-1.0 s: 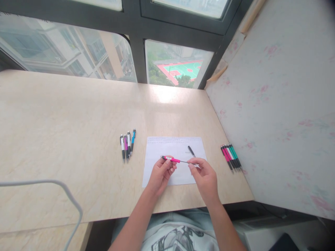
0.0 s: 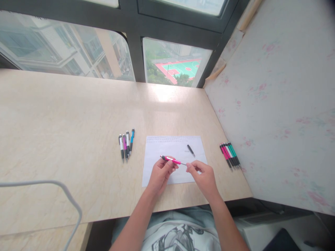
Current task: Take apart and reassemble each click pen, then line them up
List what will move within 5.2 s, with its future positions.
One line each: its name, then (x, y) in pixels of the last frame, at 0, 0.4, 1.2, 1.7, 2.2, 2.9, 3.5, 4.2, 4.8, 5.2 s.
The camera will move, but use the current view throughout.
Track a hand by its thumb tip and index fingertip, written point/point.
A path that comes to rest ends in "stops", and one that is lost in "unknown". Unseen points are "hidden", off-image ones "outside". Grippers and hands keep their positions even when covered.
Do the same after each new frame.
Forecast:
pink click pen (barrel): (171, 160) (165, 157) (166, 157) (167, 157) (167, 157) (171, 160) (168, 158) (168, 157) (168, 158) (170, 159)
thin ink refill: (184, 165) (179, 158) (180, 157) (180, 157) (181, 158) (185, 160) (183, 158) stops
black pen grip with metal tip: (191, 150) (191, 150) (191, 150) (191, 150) (191, 150) (191, 150) (191, 150) (195, 157) (199, 161) (190, 161)
small pen spring: (187, 151) (187, 151) (190, 156) (191, 160) (190, 159) (190, 161) hidden hidden hidden hidden
left hand: (173, 162)/(173, 160) (166, 159)/(166, 156) (166, 158)/(166, 155) (167, 158)/(167, 155) (168, 158)/(168, 155) (172, 160)/(173, 159) (169, 158)/(170, 157) (169, 158)/(170, 157) (168, 158)/(170, 157) (172, 160)/(173, 159)
right hand: (188, 164)/(188, 174) (193, 158)/(190, 157) (188, 157)/(185, 155) (194, 159)/(194, 159) (194, 161)/(193, 160) (188, 163)/(189, 163) (194, 155)/(195, 152) (201, 161)/(200, 158) (207, 164)/(204, 162) (198, 164)/(195, 162)

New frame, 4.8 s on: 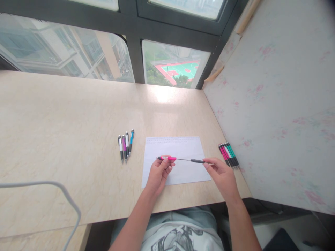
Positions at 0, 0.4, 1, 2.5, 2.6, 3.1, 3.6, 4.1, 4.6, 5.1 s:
pink click pen (barrel): (167, 158) (170, 160) (172, 161) (174, 162) (176, 163) (175, 162) (174, 163) (174, 165) (189, 161) (202, 162)
black pen grip with metal tip: (198, 161) (189, 161) (186, 163) (186, 165) (187, 166) (187, 165) (186, 166) (182, 175) (187, 176) (197, 173)
left hand: (168, 158)/(169, 158) (172, 160)/(172, 159) (173, 161)/(174, 160) (173, 162)/(174, 161) (174, 163)/(175, 162) (173, 162)/(174, 161) (174, 164)/(174, 163) (174, 162)/(175, 162) (168, 163)/(170, 162) (165, 168)/(166, 167)
right hand: (206, 165)/(203, 162) (197, 165)/(194, 163) (193, 166)/(191, 165) (193, 163)/(194, 171) (195, 162)/(197, 176) (195, 162)/(195, 174) (193, 163)/(194, 175) (184, 169)/(182, 166) (188, 167)/(190, 155) (202, 165)/(210, 152)

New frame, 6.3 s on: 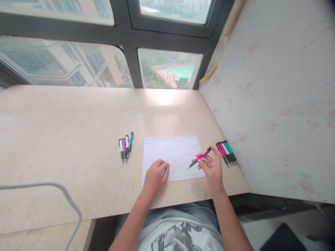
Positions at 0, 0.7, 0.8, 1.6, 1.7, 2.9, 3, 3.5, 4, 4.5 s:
pink click pen (barrel): (200, 157) (201, 158) (202, 157) (206, 144) (202, 142) (197, 139) stops
black pen grip with metal tip: (192, 165) (192, 165) (193, 164) (195, 141) (192, 138) hidden hidden hidden hidden hidden
right hand: (200, 160)/(210, 147) (200, 160)/(211, 148) (201, 159)/(213, 147) (199, 137)/(198, 140) (195, 134)/(192, 136) (187, 136)/(190, 143) stops

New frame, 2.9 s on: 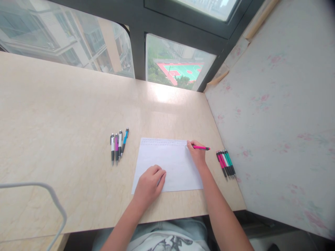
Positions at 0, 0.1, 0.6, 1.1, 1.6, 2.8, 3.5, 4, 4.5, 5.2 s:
pink click pen (barrel): (199, 147) (199, 147) (199, 147) (200, 147) (199, 148) (195, 157) (195, 161) (214, 160) (219, 160) (218, 160)
black pen grip with metal tip: hidden hidden hidden hidden hidden (196, 170) (189, 171) (210, 170) hidden hidden
right hand: (189, 142)/(190, 149) (189, 142)/(190, 150) (189, 142)/(190, 150) (190, 142)/(191, 150) (191, 143)/(193, 150) (195, 157)/(191, 159) (197, 160)/(202, 149) (213, 160)/(212, 162) (217, 162)/(219, 164) (221, 167)/(221, 169)

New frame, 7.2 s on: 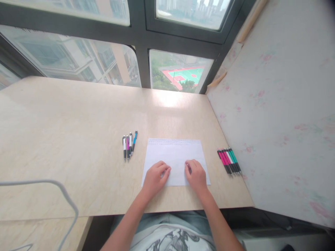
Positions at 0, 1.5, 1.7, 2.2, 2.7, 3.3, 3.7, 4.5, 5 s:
blue click pen: (135, 142) (161, 158) (173, 170) (180, 173) (181, 178) (178, 179) (176, 180) stops
left hand: (171, 169)/(173, 172) (165, 163)/(163, 161) (179, 174)/(175, 170) (176, 175)/(178, 172) (175, 178)/(177, 177) (172, 176)/(175, 178) (170, 177)/(173, 179) (167, 175)/(170, 177) (167, 174)/(171, 176)
right hand: (189, 165)/(186, 166) (191, 165)/(190, 158) (189, 171)/(186, 167) (197, 167)/(191, 171) (190, 171)/(189, 188) (186, 176)/(184, 188) (187, 177)/(182, 183) (184, 182)/(183, 177) (185, 182)/(185, 176)

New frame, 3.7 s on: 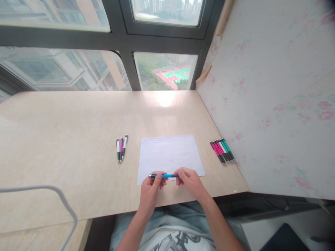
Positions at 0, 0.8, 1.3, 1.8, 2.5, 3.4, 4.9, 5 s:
left hand: (161, 174)/(165, 176) (158, 172)/(163, 174) (159, 171)/(163, 173) (159, 172)/(164, 173) (166, 173)/(168, 173) (168, 173)/(169, 173) (165, 172)/(166, 171) (165, 172)/(167, 171)
right hand: (178, 171)/(174, 178) (175, 176)/(175, 172) (177, 177)/(177, 171) (179, 173)/(177, 176) (182, 171)/(181, 184) (181, 171)/(181, 179) (182, 172)/(182, 177) (182, 173)/(181, 174)

